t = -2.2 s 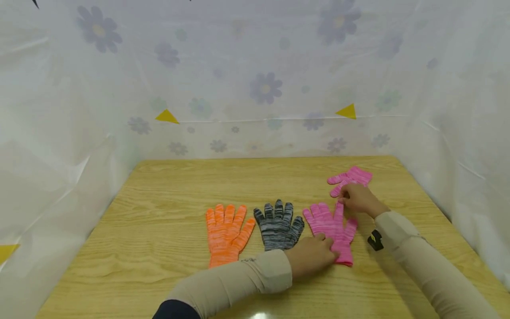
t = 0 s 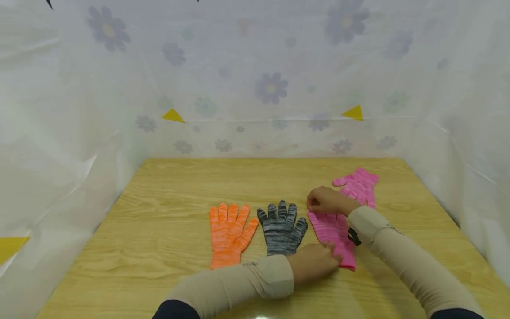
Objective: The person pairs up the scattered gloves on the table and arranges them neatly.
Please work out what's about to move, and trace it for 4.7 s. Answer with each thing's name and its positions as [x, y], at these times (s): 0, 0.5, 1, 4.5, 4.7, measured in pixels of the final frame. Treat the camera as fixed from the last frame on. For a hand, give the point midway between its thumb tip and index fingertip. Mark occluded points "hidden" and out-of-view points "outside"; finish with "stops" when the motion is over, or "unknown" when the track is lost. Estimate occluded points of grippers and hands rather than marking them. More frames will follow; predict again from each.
right hand: [312, 210] [320, 209] [339, 233] [314, 216] [324, 204]

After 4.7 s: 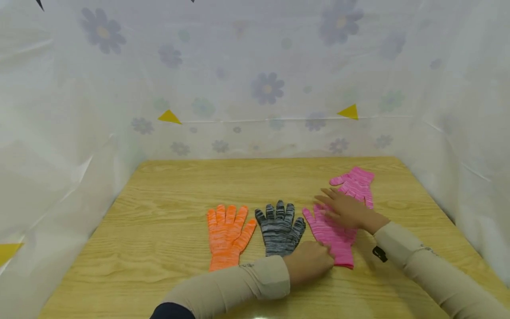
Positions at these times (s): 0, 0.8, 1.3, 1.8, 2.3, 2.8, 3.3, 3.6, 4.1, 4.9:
pink knit glove: [355, 184] [351, 195] [353, 199] [358, 198] [360, 192] [371, 191] [378, 227] stops
right hand: [322, 204] [364, 190] [366, 190] [372, 193] [373, 187] [387, 191] [399, 238] [402, 242] [407, 231] [390, 230]

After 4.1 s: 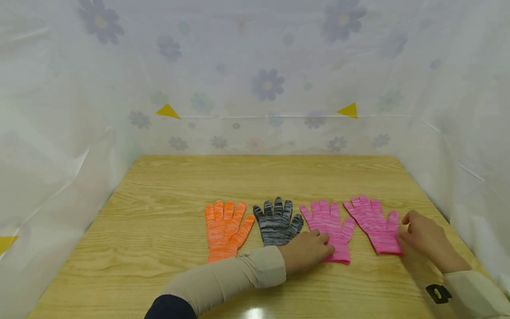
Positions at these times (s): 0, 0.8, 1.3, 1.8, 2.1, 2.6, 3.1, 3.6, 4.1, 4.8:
right hand: [403, 229] [386, 228] [385, 222] [366, 222] [366, 223] [362, 230] [360, 223] [353, 211] [359, 208] [362, 216]

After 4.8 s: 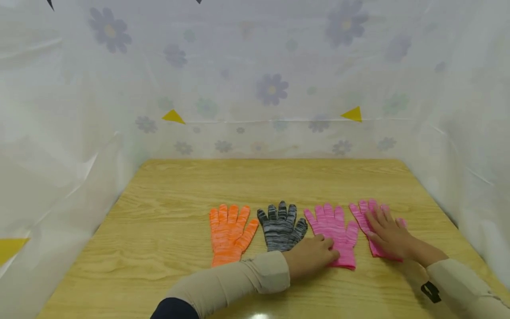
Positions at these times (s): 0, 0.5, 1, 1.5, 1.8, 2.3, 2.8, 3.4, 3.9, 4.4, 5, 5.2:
pink knit glove: [378, 229] [378, 228] [378, 229] [377, 228] [378, 228] [378, 227] [380, 226] [377, 193] [334, 229] stops
left hand: [335, 260] [344, 259] [344, 260] [343, 260] [342, 257] [337, 254] [335, 258] [335, 258] [332, 259] [328, 260] [318, 255] [327, 259]
right hand: [368, 220] [367, 228] [378, 241] [386, 260] [383, 253] [381, 254] [383, 248] [395, 190] [348, 247] [344, 246] [347, 258] [350, 259]

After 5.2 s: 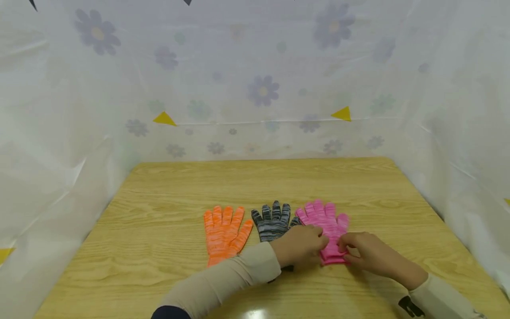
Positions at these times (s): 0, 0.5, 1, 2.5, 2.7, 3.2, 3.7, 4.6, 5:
left hand: [322, 256] [327, 259] [329, 258] [334, 256] [335, 257] [336, 262] stops
right hand: [344, 255] [343, 251] [341, 256] [347, 215] [344, 216] [346, 215] [341, 206] [332, 202] [328, 199]

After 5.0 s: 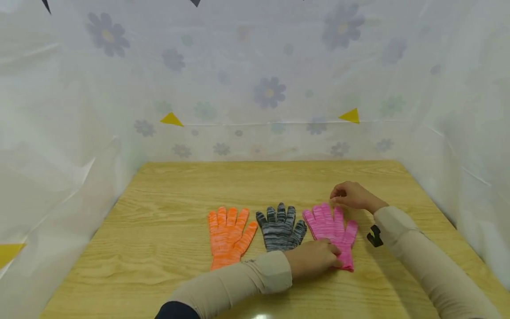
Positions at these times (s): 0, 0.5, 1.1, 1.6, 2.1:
right hand: [334, 202] [327, 205] [323, 200] [317, 206] [320, 203]

